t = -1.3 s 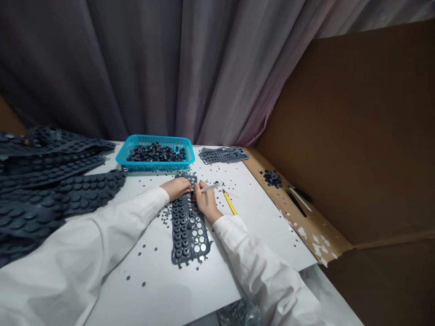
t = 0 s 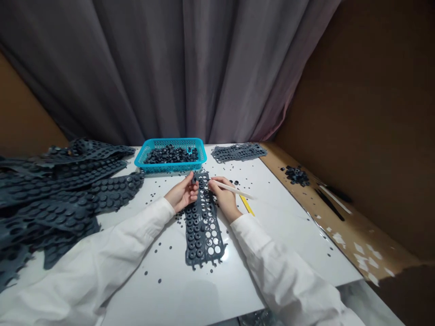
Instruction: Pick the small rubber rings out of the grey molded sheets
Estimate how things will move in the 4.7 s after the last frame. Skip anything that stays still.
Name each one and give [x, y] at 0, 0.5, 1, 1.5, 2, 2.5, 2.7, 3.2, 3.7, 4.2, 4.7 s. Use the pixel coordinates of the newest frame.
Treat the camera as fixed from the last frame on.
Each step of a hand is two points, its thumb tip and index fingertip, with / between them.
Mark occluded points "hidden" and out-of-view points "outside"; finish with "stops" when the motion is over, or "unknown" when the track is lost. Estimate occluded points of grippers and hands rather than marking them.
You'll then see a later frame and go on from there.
long thin white blade tool: [232, 189] [230, 199] [233, 196] [236, 194] [236, 198] [234, 195] [234, 196] [239, 205] [235, 207] [230, 206] [230, 202]
small dark rubber ring: [194, 181] [197, 187] [199, 188] [201, 188] [200, 188] [199, 188] [198, 187] [200, 189] [197, 195] [197, 202] [199, 203]
left hand: [195, 171]/[196, 184] [196, 177]/[193, 192] [199, 178]/[202, 195] [200, 186]/[205, 195] [200, 187]/[203, 196] [199, 187]/[204, 194] [199, 188]/[204, 194] [200, 188]/[202, 196] [198, 195]/[202, 204] [197, 200]/[202, 210] [198, 204]/[205, 209]
right hand: [210, 181]/[211, 180] [200, 193]/[198, 192] [204, 189]/[204, 189] [208, 187]/[209, 187] [208, 188]/[208, 187] [207, 190]/[208, 190] [207, 190]/[208, 190] [206, 193]/[207, 191] [207, 196]/[207, 195] [209, 200]/[209, 201] [211, 199]/[210, 199]

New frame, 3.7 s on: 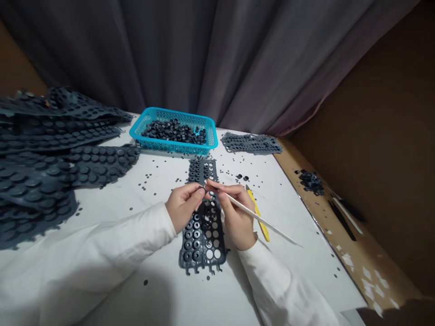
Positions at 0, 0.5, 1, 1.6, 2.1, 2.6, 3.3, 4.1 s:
long thin white blade tool: [257, 216] [249, 212] [251, 209] [252, 210] [255, 219] [253, 210] [253, 213] [254, 215]
small dark rubber ring: [204, 187] [202, 195] [204, 198] stops
left hand: [206, 188]/[208, 199] [203, 194]/[206, 206] [204, 199]/[211, 206] [204, 199]/[211, 205] [204, 199]/[210, 207] [204, 197]/[209, 206] [203, 196]/[209, 205] [204, 196]/[205, 210]
right hand: [220, 193]/[219, 193] [219, 199]/[219, 199] [223, 198]/[222, 197] [220, 200]/[220, 198] stops

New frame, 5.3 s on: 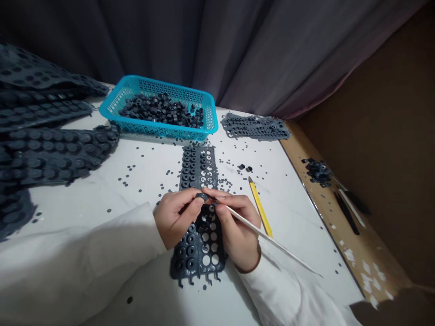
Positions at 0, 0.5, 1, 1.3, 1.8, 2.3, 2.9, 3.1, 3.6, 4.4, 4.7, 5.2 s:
long thin white blade tool: [268, 238] [268, 240] [264, 221] [265, 220] [262, 220] [266, 228] [265, 219] [266, 222] [266, 221] [269, 216] [267, 214] [260, 207]
small dark rubber ring: [202, 197] [202, 196] [201, 195] [201, 194] [201, 196] [202, 197] [201, 196] [202, 198] [204, 200] [203, 187] [204, 188] [203, 192]
left hand: [201, 198]/[196, 217] [201, 197]/[198, 215] [200, 197]/[204, 208] [200, 197]/[207, 204] [201, 196]/[200, 215] [202, 198]/[200, 217] [201, 196]/[205, 210] [202, 197]/[203, 212] [204, 203]/[205, 209] [203, 190]/[209, 186] [206, 191]/[210, 190] [205, 194]/[212, 194]
right hand: [217, 207]/[218, 204] [218, 205]/[219, 201] [223, 201]/[222, 200] [226, 201]/[225, 201] [222, 201]/[221, 201] [218, 204]/[218, 204] [221, 205]/[218, 204] [218, 206]/[216, 204] [217, 202]/[216, 199] [221, 196]/[220, 195] stops

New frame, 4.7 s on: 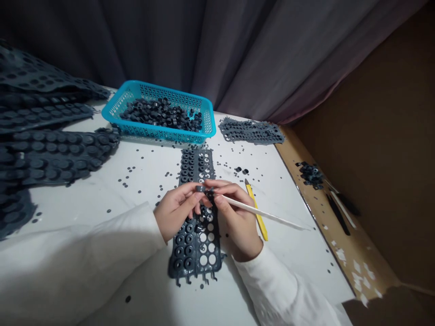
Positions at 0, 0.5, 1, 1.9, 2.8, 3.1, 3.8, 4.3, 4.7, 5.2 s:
long thin white blade tool: [261, 213] [254, 206] [258, 208] [259, 211] [261, 204] [264, 203] [264, 214] [266, 220] [263, 212] [261, 214]
left hand: [204, 191]/[208, 191] [203, 195]/[209, 194] [207, 194]/[209, 197] [207, 198]/[211, 192] [208, 197]/[214, 192] [206, 197]/[212, 196] [208, 198]/[211, 203] [209, 199]/[213, 199] [209, 198]/[212, 195] [208, 197]/[213, 195]

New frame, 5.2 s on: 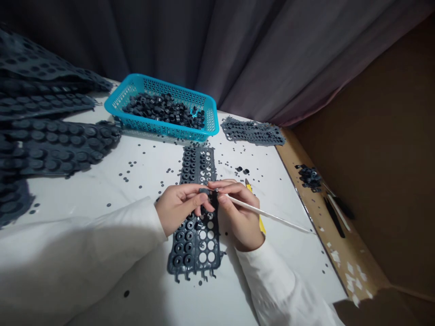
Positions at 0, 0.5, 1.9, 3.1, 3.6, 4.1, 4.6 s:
long thin white blade tool: [264, 213] [263, 230] [265, 207] [263, 206] [269, 224] [273, 237] [268, 220]
left hand: [210, 195]/[214, 193] [213, 192]/[214, 194] [212, 196]/[209, 188] [207, 196]/[201, 183] [206, 196]/[200, 184] [206, 194]/[201, 185] [205, 193]/[198, 181]

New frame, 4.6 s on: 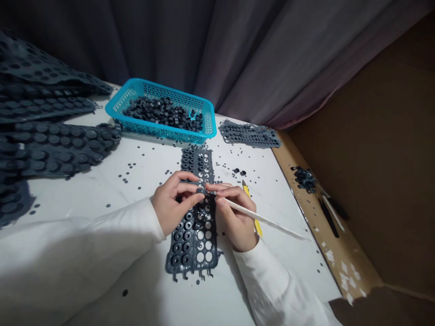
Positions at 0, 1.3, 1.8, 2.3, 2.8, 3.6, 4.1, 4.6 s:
long thin white blade tool: [262, 218] [263, 227] [261, 223] [260, 224] [260, 226] [261, 239] [263, 236] [259, 216]

